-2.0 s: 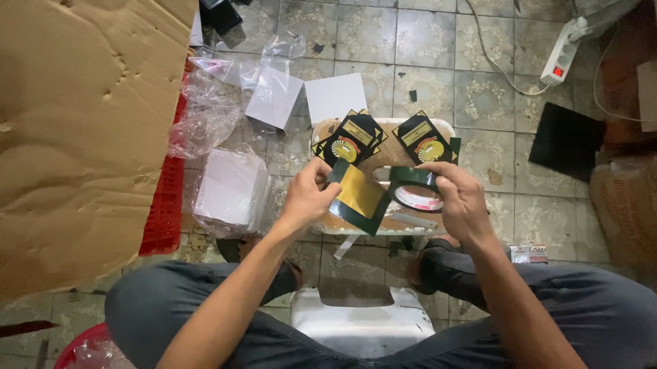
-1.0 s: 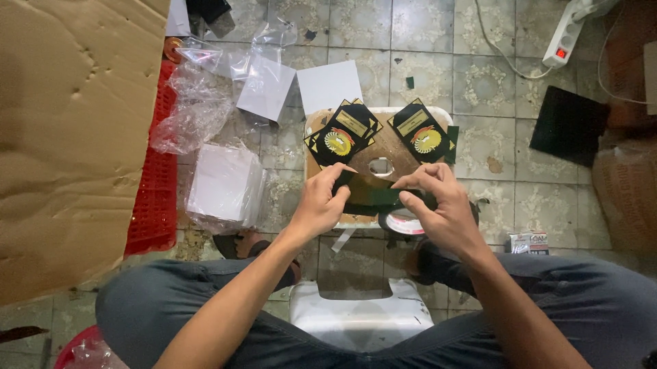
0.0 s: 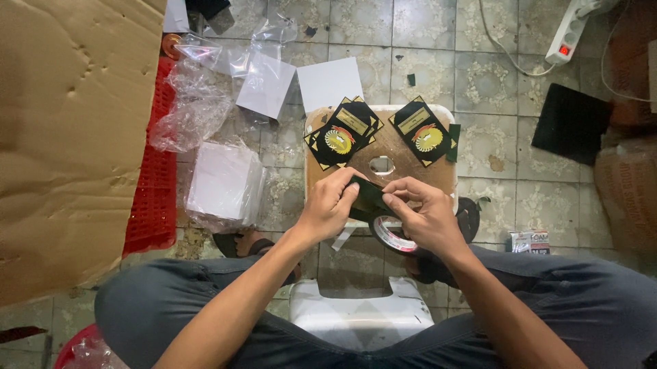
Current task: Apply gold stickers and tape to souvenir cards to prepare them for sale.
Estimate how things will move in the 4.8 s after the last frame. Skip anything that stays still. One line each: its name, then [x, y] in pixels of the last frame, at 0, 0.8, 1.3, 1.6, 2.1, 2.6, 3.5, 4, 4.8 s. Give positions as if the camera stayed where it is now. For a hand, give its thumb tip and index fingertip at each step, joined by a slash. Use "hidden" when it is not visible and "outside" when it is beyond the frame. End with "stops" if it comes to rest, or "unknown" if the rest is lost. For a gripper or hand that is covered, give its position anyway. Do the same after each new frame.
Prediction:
black and gold souvenir card with green-taped back: [368, 201] [366, 197] [367, 199] [365, 196] [353, 193] [349, 198] [350, 216] [380, 184] [349, 171]
roll of green foam tape: [397, 229] [397, 229] [396, 231] [395, 231] [409, 216] [414, 225] [409, 224] [398, 239] [334, 222]
left hand: [355, 181]/[368, 181] [358, 184]/[369, 185] [360, 188]/[369, 189] [373, 194]/[368, 194] [350, 169]/[346, 173] [348, 166]/[343, 170] [354, 187]/[350, 190] [355, 177]/[349, 171] [337, 177]/[340, 161]
right hand: [387, 197]/[384, 193] [387, 197]/[385, 194] [384, 197]/[382, 193] [381, 200]/[381, 196] [390, 203]/[400, 195] [397, 204]/[405, 203] [382, 229]/[379, 222] [395, 210]/[400, 238] [416, 216]/[419, 211]

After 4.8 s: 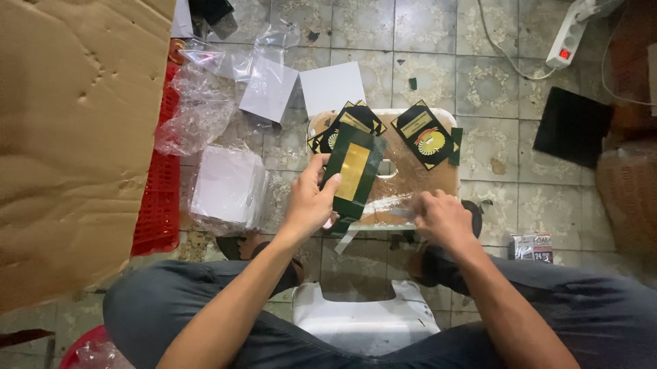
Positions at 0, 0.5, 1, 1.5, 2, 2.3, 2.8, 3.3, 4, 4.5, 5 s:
black and gold souvenir card with green-taped back: [352, 171] [355, 172] [354, 175] [361, 183] [363, 187] [364, 188] [361, 187] [358, 183] [350, 179] stops
roll of green foam tape: [337, 221] [340, 223] [340, 225] [338, 232] [337, 236] [338, 237] [339, 237] [337, 235] [336, 234] [341, 235] [343, 235]
silver cutter blade: [402, 213] [407, 211] [415, 195] [380, 212] [372, 221] [372, 223] [372, 221] [374, 221] stops
left hand: [340, 176]/[343, 161] [343, 178]/[347, 165] [340, 177]/[345, 164] [346, 183]/[354, 174] [349, 186]/[355, 170] [349, 186]/[356, 172] [347, 184]/[354, 174] [342, 182]/[349, 172] [335, 177]/[343, 164] stops
right hand: [418, 217]/[421, 212] [409, 222]/[422, 214] [423, 212]/[417, 204] [398, 224]/[382, 213] [390, 231]/[373, 222] [391, 232]/[373, 223] [393, 231]/[374, 222] [395, 230]/[376, 220] [400, 228]/[379, 219] [405, 228]/[381, 219] [407, 227]/[382, 220]

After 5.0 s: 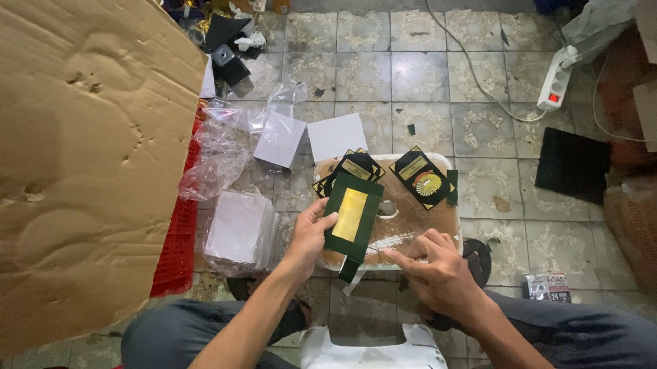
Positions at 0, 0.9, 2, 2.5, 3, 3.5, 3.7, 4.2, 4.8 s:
black and gold souvenir card with green-taped back: [350, 214] [345, 205] [313, 184] [367, 214] [371, 219] [373, 220] [375, 222] [380, 226] [375, 231]
roll of green foam tape: [348, 269] [364, 260] [402, 276] [403, 255] [404, 255] [407, 257] [407, 257] [404, 255] [402, 264]
silver cutter blade: [378, 250] [391, 230] [399, 226] stops
left hand: [336, 214]/[342, 201] [338, 214]/[335, 202] [317, 199]/[306, 187] [345, 216]/[362, 201] [345, 222]/[366, 211] [348, 226]/[366, 214] [351, 229]/[369, 214] [376, 238]/[376, 227] [366, 218]/[376, 213]
right hand: [409, 259]/[384, 252] [393, 247]/[399, 232] [391, 248]/[390, 245] [388, 239]/[389, 236] [389, 238]/[390, 234] [389, 238]/[391, 237] [391, 238]/[393, 237] [387, 242]/[391, 241] [383, 240]/[384, 238]

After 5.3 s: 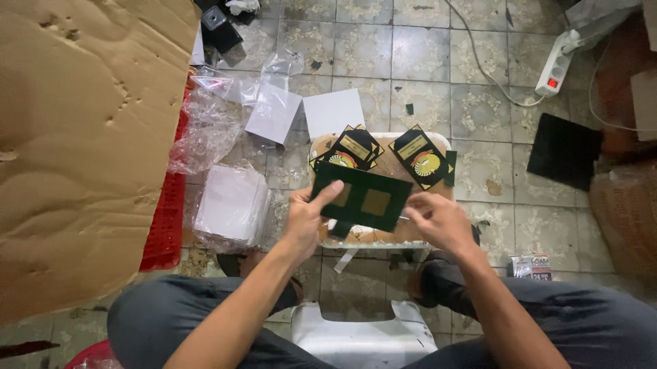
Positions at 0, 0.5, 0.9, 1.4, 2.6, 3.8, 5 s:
black and gold souvenir card with green-taped back: [359, 198] [357, 198] [361, 216] [362, 224] [358, 220] [360, 225] [357, 220]
roll of green foam tape: [341, 229] [337, 238] [332, 246] [329, 252] [326, 250] stops
silver cutter blade: [407, 213] [403, 215] [376, 210] [352, 224] [354, 228] stops
left hand: [347, 182]/[345, 189] [342, 176]/[347, 186] [353, 192]/[354, 202] [355, 199]/[344, 218] [347, 192]/[351, 207] [352, 195]/[335, 216] [346, 190]/[349, 210]
right hand: [407, 208]/[409, 200] [413, 221]/[411, 214] [419, 232]/[404, 218] [396, 246]/[374, 232] [398, 251]/[372, 237] [396, 245]/[375, 233] [397, 252]/[374, 238]

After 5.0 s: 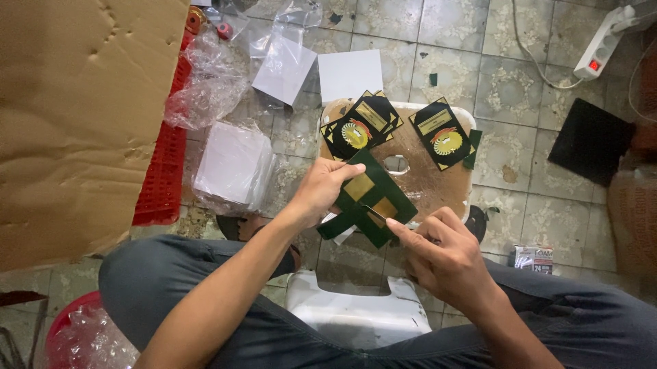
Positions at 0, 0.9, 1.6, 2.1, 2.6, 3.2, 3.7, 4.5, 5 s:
black and gold souvenir card with green-taped back: [372, 199] [366, 192] [368, 155] [377, 151] [351, 123] [389, 156] [444, 119] [461, 140] [461, 140]
roll of green foam tape: [332, 225] [329, 221] [360, 200] [375, 210] [409, 218] [578, 179] [606, 175] [548, 207] [546, 208]
silver cutter blade: [376, 213] [378, 212] [420, 182] stops
black and gold souvenir card: [363, 125] [363, 125] [363, 125] [363, 125] [363, 125] [363, 125] [363, 125] [363, 125] [376, 114]
left hand: [363, 165]/[365, 187] [355, 157]/[360, 174] [351, 143]/[357, 149] [359, 153]/[365, 164] [322, 129]/[333, 135] [380, 173]/[395, 153] [431, 151]/[446, 127] [375, 135]/[343, 102] [357, 113]/[351, 99]
right hand: [412, 237]/[391, 221] [416, 235]/[395, 221] [416, 197]/[415, 188] [382, 205]/[369, 217] [396, 215]/[395, 226] [593, 193]/[573, 187] [606, 177]/[581, 181] [579, 190]/[552, 173] [575, 190]/[567, 182]

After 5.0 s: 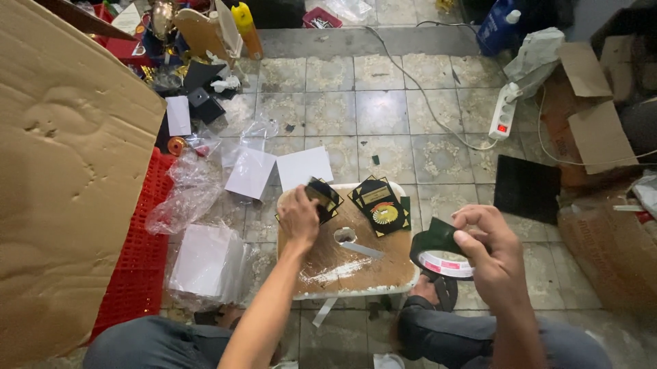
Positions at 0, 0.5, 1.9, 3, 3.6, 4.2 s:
roll of green foam tape: [445, 253] [417, 263] [384, 305] [386, 305] [385, 305] [392, 295]
black and gold souvenir card: [317, 200] [272, 240] [329, 274] [331, 272] [332, 273] [310, 281]
left hand: [314, 199]/[307, 190] [275, 222]/[296, 213] [348, 275]/[355, 270] [349, 276]/[357, 276] [354, 279]/[356, 280] [319, 249]/[320, 276]
right hand: [459, 235]/[452, 230] [413, 248]/[406, 233] [374, 276]/[370, 268] [379, 273]/[373, 269] [373, 273]/[368, 271] [379, 276]/[378, 264]

